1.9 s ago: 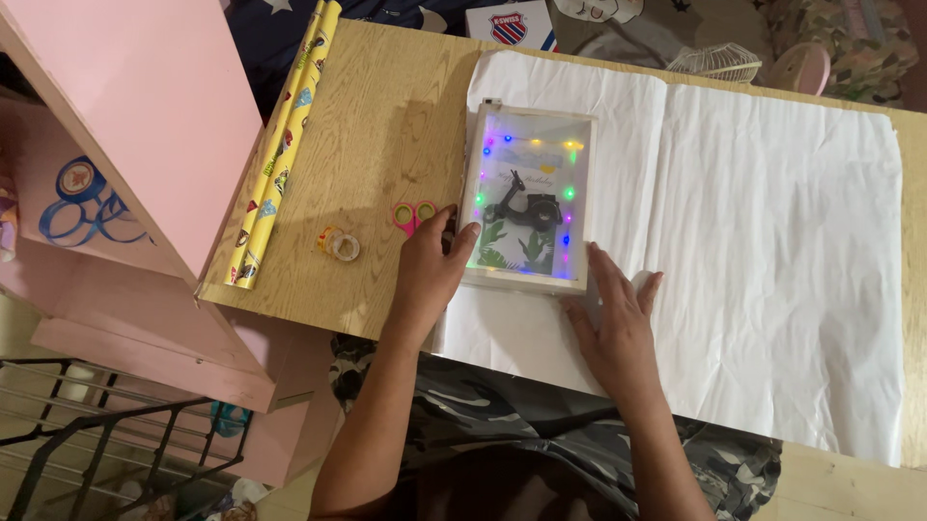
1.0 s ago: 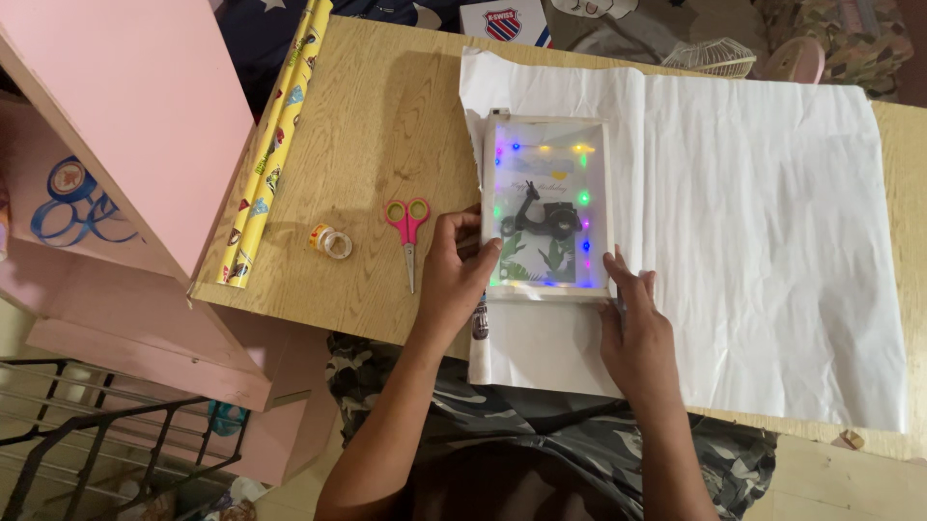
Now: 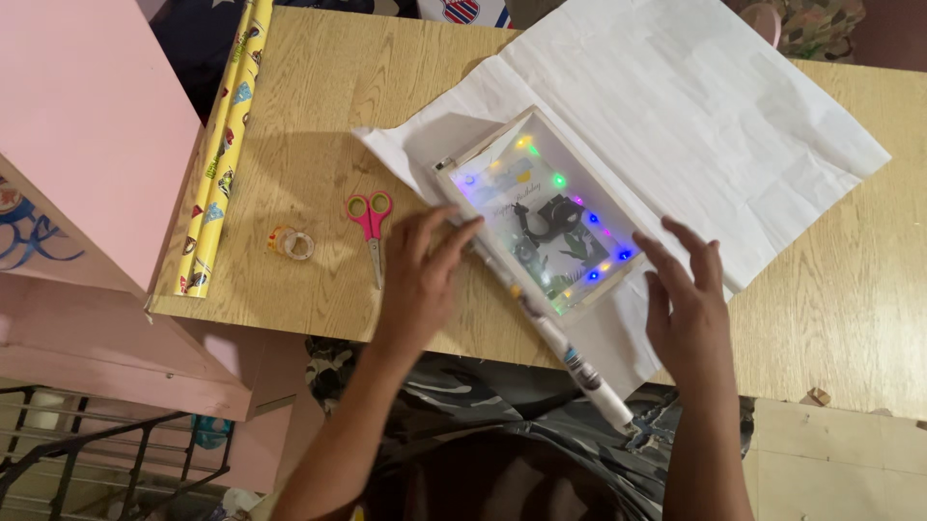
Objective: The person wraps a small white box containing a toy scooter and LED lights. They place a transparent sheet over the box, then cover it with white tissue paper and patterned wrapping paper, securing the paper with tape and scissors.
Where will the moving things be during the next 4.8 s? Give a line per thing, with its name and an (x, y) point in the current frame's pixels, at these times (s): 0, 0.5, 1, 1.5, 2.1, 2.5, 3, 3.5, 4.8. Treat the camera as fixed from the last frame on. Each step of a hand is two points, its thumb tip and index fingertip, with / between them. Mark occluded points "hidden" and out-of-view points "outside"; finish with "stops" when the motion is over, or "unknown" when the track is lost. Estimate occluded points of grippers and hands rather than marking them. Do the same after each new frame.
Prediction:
white box with toy scooter and LED lights: (545, 216) (561, 218) (578, 213) (585, 212) (581, 208) stops
patterned wrapping paper sheet with white back: (630, 166) (633, 163) (585, 159) (590, 163) (589, 160) (587, 162) (587, 159) (587, 158) (580, 159)
left hand: (465, 248)/(483, 213) (466, 235)/(487, 209) (502, 276)/(506, 246) (506, 260)/(511, 238) (481, 238)/(462, 228) (456, 236)/(453, 227) (441, 212)/(451, 197) (550, 291)/(570, 260) (516, 278)/(526, 245)
right hand: (641, 272)/(627, 239) (572, 337)/(576, 292) (645, 305)/(645, 277) (650, 295)/(653, 282) (656, 287)/(665, 284) (653, 288)/(665, 287) (653, 287)/(665, 286) (650, 280)/(658, 280) (611, 289)/(606, 278)

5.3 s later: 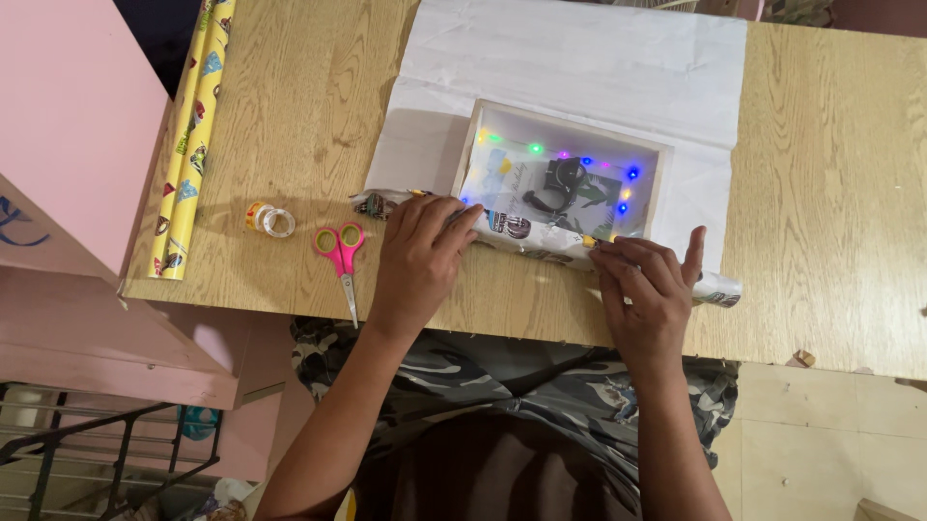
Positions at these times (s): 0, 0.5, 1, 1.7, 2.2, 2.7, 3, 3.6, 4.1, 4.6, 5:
patterned wrapping paper sheet with white back: (565, 135) (558, 142) (556, 150) (556, 166) (556, 166) (556, 166) (556, 166) (556, 166) (556, 166) (556, 166) (561, 157)
small clear tape roll with yellow-red core: (278, 223) (278, 223) (278, 223) (278, 223) (295, 222) (275, 202) (310, 240) (446, 288) (503, 278) (526, 300) (567, 267)
left hand: (475, 236)/(477, 207) (505, 272)/(519, 238) (507, 279)/(520, 242) (280, 271)/(267, 247) (290, 248)/(284, 231) (275, 232)/(260, 214) (303, 268)/(288, 257) (445, 311)/(436, 304) (495, 300)/(495, 289) (517, 334)/(514, 307) (510, 304)/(508, 268)
right hand: (600, 264)/(595, 258) (600, 261)/(597, 260) (569, 275)/(559, 277) (356, 291)/(343, 279) (341, 253)/(325, 246) (346, 254)/(329, 240) (401, 246)/(389, 231) (488, 312)/(453, 294) (513, 319)/(503, 302) (562, 316)/(553, 317) (575, 304)/(571, 294)

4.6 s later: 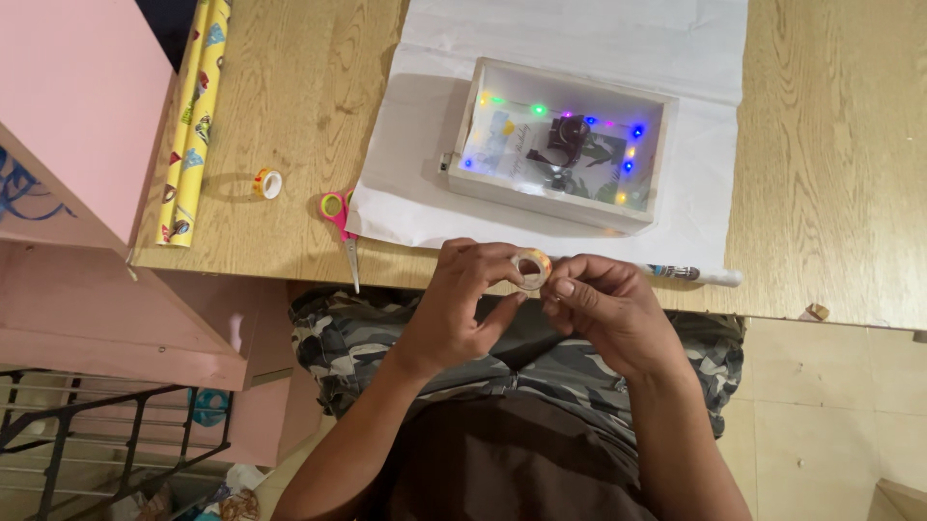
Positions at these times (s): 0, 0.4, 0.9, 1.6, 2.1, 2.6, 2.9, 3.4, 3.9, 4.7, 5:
patterned wrapping paper sheet with white back: (562, 120) (563, 122) (569, 105) (567, 84) (564, 64) (565, 57) (565, 60) (564, 63) (565, 64) stops
small clear tape roll with yellow-red core: (530, 269) (571, 236) (592, 191) (582, 139) (598, 124) (551, 142) (558, 136) (565, 127) stops
left hand: (522, 301)/(518, 272) (514, 274)/(512, 237) (533, 207)/(524, 202) (545, 183)/(551, 175) (543, 186)/(543, 165) (549, 155)/(538, 145) (558, 153)/(547, 144) (554, 149)/(550, 135) stops
right hand: (567, 282)/(558, 284) (580, 271)/(575, 262) (591, 235)/(594, 217) (588, 185)/(587, 160) (596, 182)/(590, 149) (563, 186)/(554, 166) (558, 182)/(558, 167) (560, 183)/(560, 165) (558, 188)/(557, 167) (556, 181)/(558, 157) (551, 181)/(565, 149)

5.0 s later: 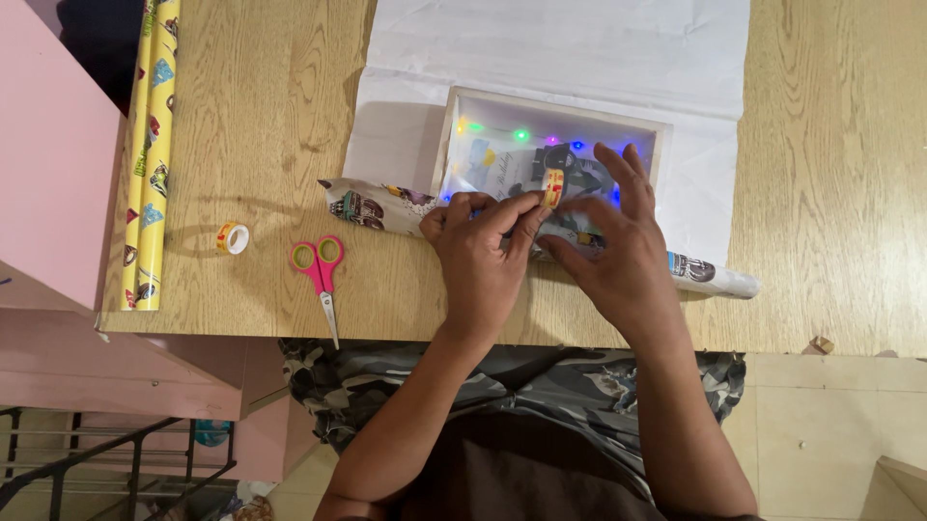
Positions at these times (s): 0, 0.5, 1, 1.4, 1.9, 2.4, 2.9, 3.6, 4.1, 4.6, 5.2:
small clear tape roll with yellow-red core: (553, 188) (557, 182) (558, 187) (548, 195) (534, 196) (567, 179) (565, 179) (562, 179) (558, 190) stops
left hand: (550, 211)/(540, 196) (550, 204)/(543, 187) (556, 210)/(545, 195) (548, 218)/(536, 208) (537, 218)/(526, 205) (556, 200)/(549, 185) (557, 195)/(550, 179) (551, 197)/(547, 177) (546, 246)/(539, 224) (548, 253)/(536, 220) (556, 264)/(541, 210)
right hand: (544, 244)/(559, 210) (554, 246)/(572, 228) (632, 266)/(651, 229) (639, 252)/(646, 221) (640, 243)/(645, 227) (637, 241)/(644, 226) (622, 235)/(626, 232) (558, 253)/(549, 227) (559, 256)/(559, 220) (561, 252)/(553, 211) (568, 249)/(564, 217)

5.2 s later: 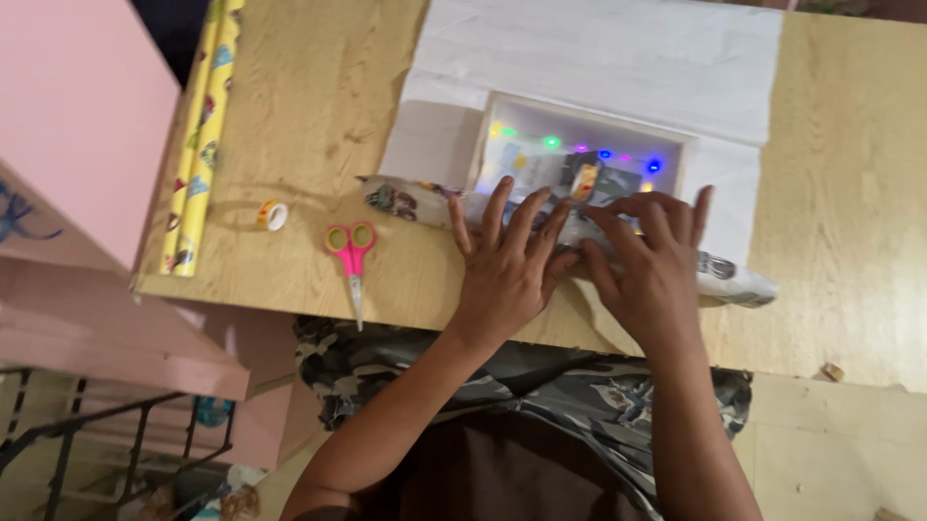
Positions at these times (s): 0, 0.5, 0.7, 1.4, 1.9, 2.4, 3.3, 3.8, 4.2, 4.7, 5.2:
pink-handled scissors: (352, 266) (352, 266) (348, 272) (376, 308) (552, 297) (654, 243) (641, 235) (637, 234) (643, 224) (640, 219) (634, 212)
left hand: (574, 254)/(564, 203) (397, 292)/(385, 268) (350, 306)/(310, 290) (344, 325)/(343, 308) (498, 292)/(497, 261) (583, 208)/(584, 164) (591, 202)/(576, 197) (590, 181)/(586, 181) (593, 189)/(590, 182) (591, 192)/(584, 178) (591, 201)/(581, 184)
right hand: (586, 241)/(586, 210) (465, 302)/(441, 283) (397, 314)/(366, 285) (399, 337)/(368, 309) (577, 325)/(568, 288) (683, 281)/(676, 231) (669, 265)/(656, 221) (667, 263)/(655, 223) (675, 255)/(660, 209) (669, 247)/(652, 202) (662, 236)/(644, 199)

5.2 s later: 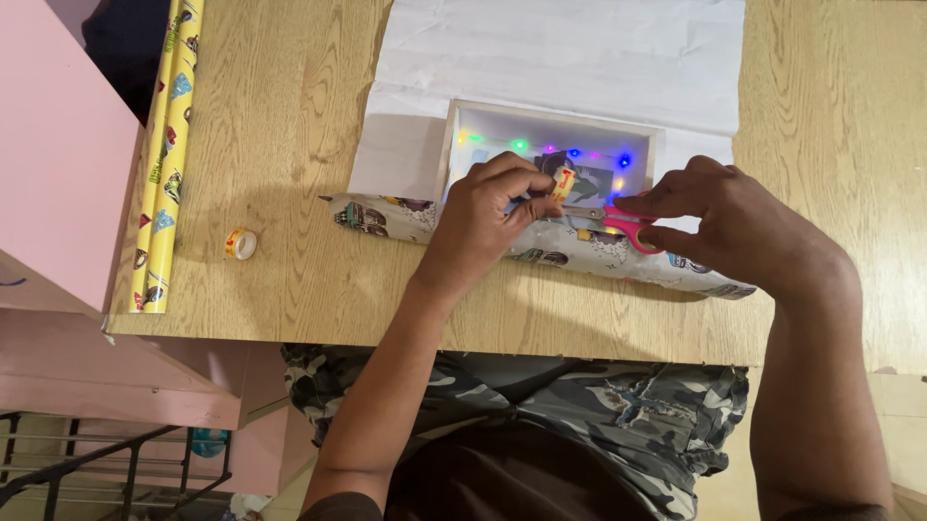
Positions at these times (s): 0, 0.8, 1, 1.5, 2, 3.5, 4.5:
pink-handled scissors: (608, 217) (614, 219) (582, 284) (499, 324) (487, 334) (493, 323) (547, 309)
small clear tape roll with yellow-red core: (562, 182) (518, 174) (480, 191) (418, 271) (448, 284) (416, 264) (435, 251)
left hand: (563, 210)/(552, 194) (526, 206)/(517, 190) (492, 221)/(482, 203) (434, 294)/(420, 269) (463, 308)/(451, 274) (420, 288)/(436, 252) (443, 317)/(438, 242)
right hand: (637, 239)/(617, 204) (636, 264)/(627, 210) (600, 318)/(590, 274) (526, 345)/(519, 318) (486, 302)/(472, 262) (523, 341)/(508, 313) (559, 359)/(544, 303)

